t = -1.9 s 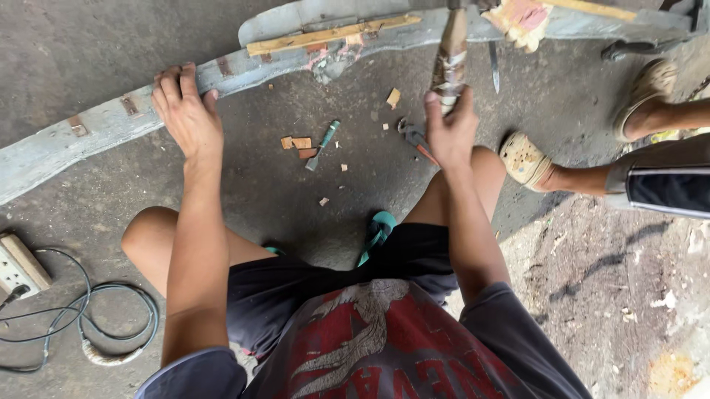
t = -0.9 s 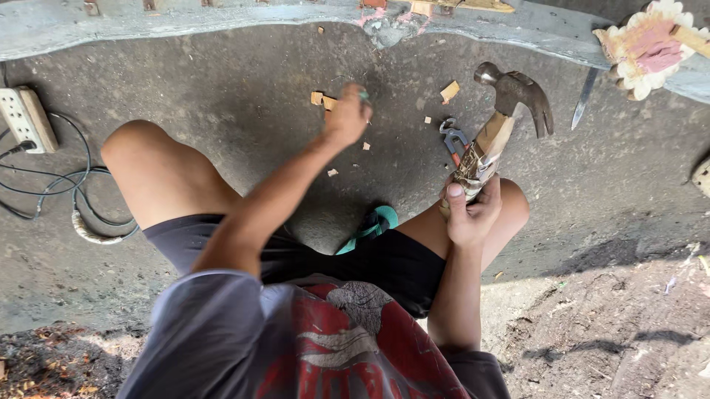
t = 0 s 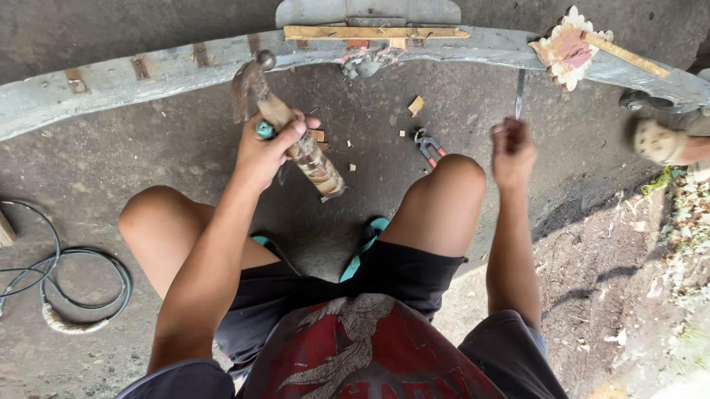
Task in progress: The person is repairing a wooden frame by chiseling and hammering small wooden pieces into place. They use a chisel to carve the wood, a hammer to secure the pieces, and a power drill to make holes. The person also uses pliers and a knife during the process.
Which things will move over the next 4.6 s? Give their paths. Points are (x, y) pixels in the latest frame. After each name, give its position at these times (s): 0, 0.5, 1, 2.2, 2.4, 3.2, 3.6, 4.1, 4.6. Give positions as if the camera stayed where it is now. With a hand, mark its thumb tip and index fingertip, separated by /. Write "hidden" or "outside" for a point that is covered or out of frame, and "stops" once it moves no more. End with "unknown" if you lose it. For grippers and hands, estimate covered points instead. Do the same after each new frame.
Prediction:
claw hammer with wooden handle: (288, 127) (294, 146) (332, 223) outside outside outside outside outside outside
teal-handled chisel: (270, 140) (277, 156) (297, 216) hidden hidden outside outside outside (697, 151)
orange-handled pliers: (429, 147) (430, 149) (438, 159) (567, 249) (523, 190) outside hidden hidden outside
left hand: (301, 127)/(300, 121) (308, 144)/(308, 141) (332, 201)/(332, 200) outside outside outside outside outside outside
right hand: (489, 132)/(502, 123) (433, 167)/(443, 152) (441, 179)/(446, 179) (557, 278)/(561, 290) (524, 236)/(530, 248) outside/(681, 94) outside outside (633, 166)/(631, 160)

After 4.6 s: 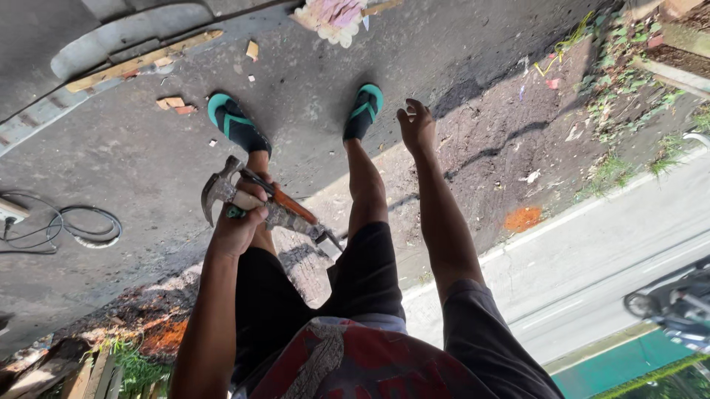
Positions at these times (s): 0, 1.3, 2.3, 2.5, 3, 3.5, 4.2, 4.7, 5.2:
claw hammer with wooden handle: (261, 207) (304, 191) (249, 268) (218, 310) (274, 388) outside outside outside outside
teal-handled chisel: (235, 213) (282, 196) (231, 267) (202, 308) hidden hidden hidden hidden hidden
orange-handled pliers: (288, 205) (310, 176) (218, 246) hidden hidden hidden hidden outside outside
thin wooden stick: (383, 7) outside (336, 98) (278, 146) outside outside hidden hidden hidden
left hand: (267, 210)/(261, 197) (304, 180)/(302, 175) (236, 258)/(236, 254) (206, 304)/(201, 296) (264, 382)/(268, 376) outside outside outside outside
right hand: (398, 109)/(406, 97) (389, 19)/(391, 30) (360, 122)/(360, 117) (315, 157)/(308, 146) (38, 283)/(34, 257) outside unknown

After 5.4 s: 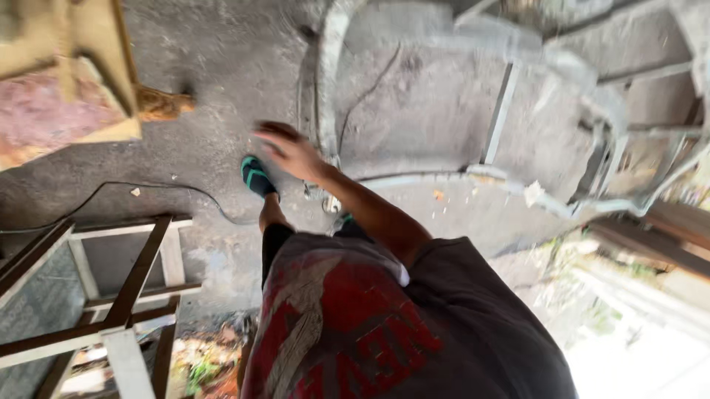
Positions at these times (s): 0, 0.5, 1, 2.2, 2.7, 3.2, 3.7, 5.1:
claw hammer with wooden handle: (259, 339) (267, 329) (306, 330) (363, 297) (445, 230) (523, 206) (535, 275) (528, 287)
orange-handled pliers: (290, 339) (282, 329) (314, 328) hidden hidden hidden (535, 277) hidden
dark-handled knife: hidden hidden (510, 202) (510, 202) (510, 202) (510, 202) (510, 202) (536, 172)
left hand: (280, 325)/(271, 327) (288, 327)/(282, 321) (323, 327)/(314, 325) (372, 295)/(364, 301) (455, 228)/(447, 223) (529, 209)/(524, 202) (541, 283)/(535, 285) (530, 282)/(522, 286)
right hand: (263, 145)/(253, 127) (482, 226)/(497, 221) (450, 298)/(446, 292) (485, 302)/(480, 297) (541, 291)/(535, 288) (569, 293)/(560, 293) (587, 234)/(584, 233) (539, 176)/(540, 175)

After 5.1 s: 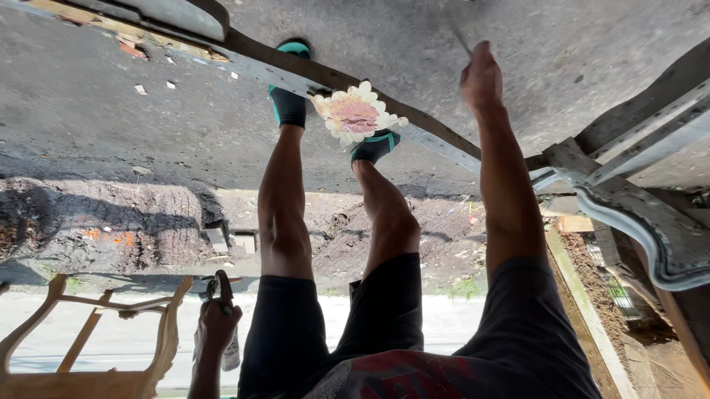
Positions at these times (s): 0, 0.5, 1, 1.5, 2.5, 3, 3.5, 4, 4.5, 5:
claw hammer with wooden handle: (225, 316) (211, 335) (216, 335) (262, 379) outside outside outside hidden hidden hidden
scalloped board with pink putty: (357, 114) (357, 114) (353, 122) (473, 298) outside outside hidden hidden hidden hidden
dark-handled knife: (464, 42) (427, 82) (406, 107) (534, 318) outside hidden hidden hidden hidden hidden
left hand: (238, 308)/(226, 304) (223, 322)/(212, 318) (225, 326)/(218, 319) (264, 369)/(260, 361) outside/(157, 385) outside outside unknown
right hand: (467, 60)/(471, 56) (422, 100)/(423, 100) (392, 141)/(400, 134) (484, 295)/(501, 285) outside outside unknown

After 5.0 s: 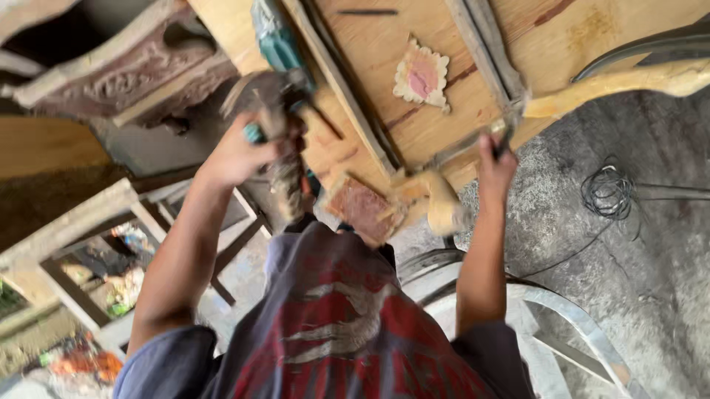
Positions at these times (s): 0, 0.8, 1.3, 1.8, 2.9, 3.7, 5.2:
claw hammer with wooden handle: (280, 144) (336, 72) (362, 39) (362, 39) (362, 39) (362, 39) hidden
teal-handled chisel: (255, 134) hidden hidden hidden hidden (260, 176) hidden
orange-handled pliers: (316, 127) hidden hidden hidden hidden (241, 178) hidden
dark-handled knife: (508, 127) (511, 228) (501, 197) (450, 72) (433, 109) (433, 109) hidden
green corded power drill: (277, 42) (277, 42) (277, 42) (277, 42) (261, 208) (294, 281) (260, 363)
small gray wooden table: (128, 249) (128, 249) (128, 249) (128, 249) (128, 249) (128, 249) (102, 220)
right hand: (483, 142)/(481, 141) (481, 226)/(478, 225) (493, 213)/(486, 208) (458, 97)/(468, 80) (394, 305)/(414, 278) (319, 343)/(336, 299) outside/(251, 389)

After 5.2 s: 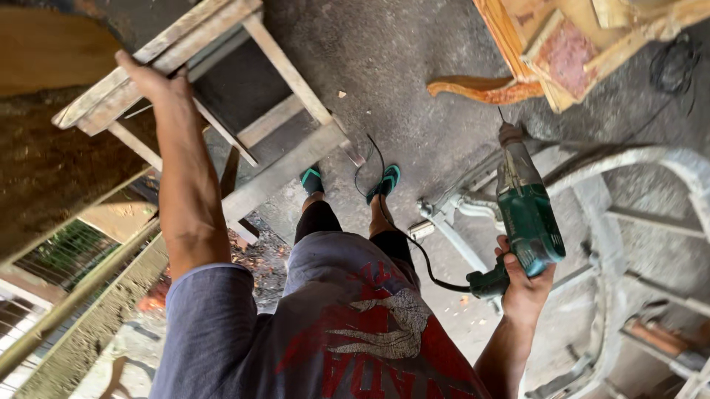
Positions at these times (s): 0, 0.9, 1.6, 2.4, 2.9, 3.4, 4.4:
green corded power drill: (524, 211) (568, 312) (563, 264) (509, 280) (453, 301) (453, 276) (416, 122)
small gray wooden table: (216, 111) (186, 72) (150, 169) stops
left hand: (110, 47)/(125, 46) (219, 140)/(208, 123) (323, 146)/(321, 140) (412, 92)/(413, 91) (447, 41)/(438, 44) (457, 166)/(452, 165) (429, 124)/(423, 122)
right hand: (506, 250)/(533, 232) (550, 323)/(573, 326) (548, 274)/(573, 280) (491, 278)/(503, 297) (429, 289)/(430, 311) (420, 265)/(433, 289) (374, 109)/(393, 140)

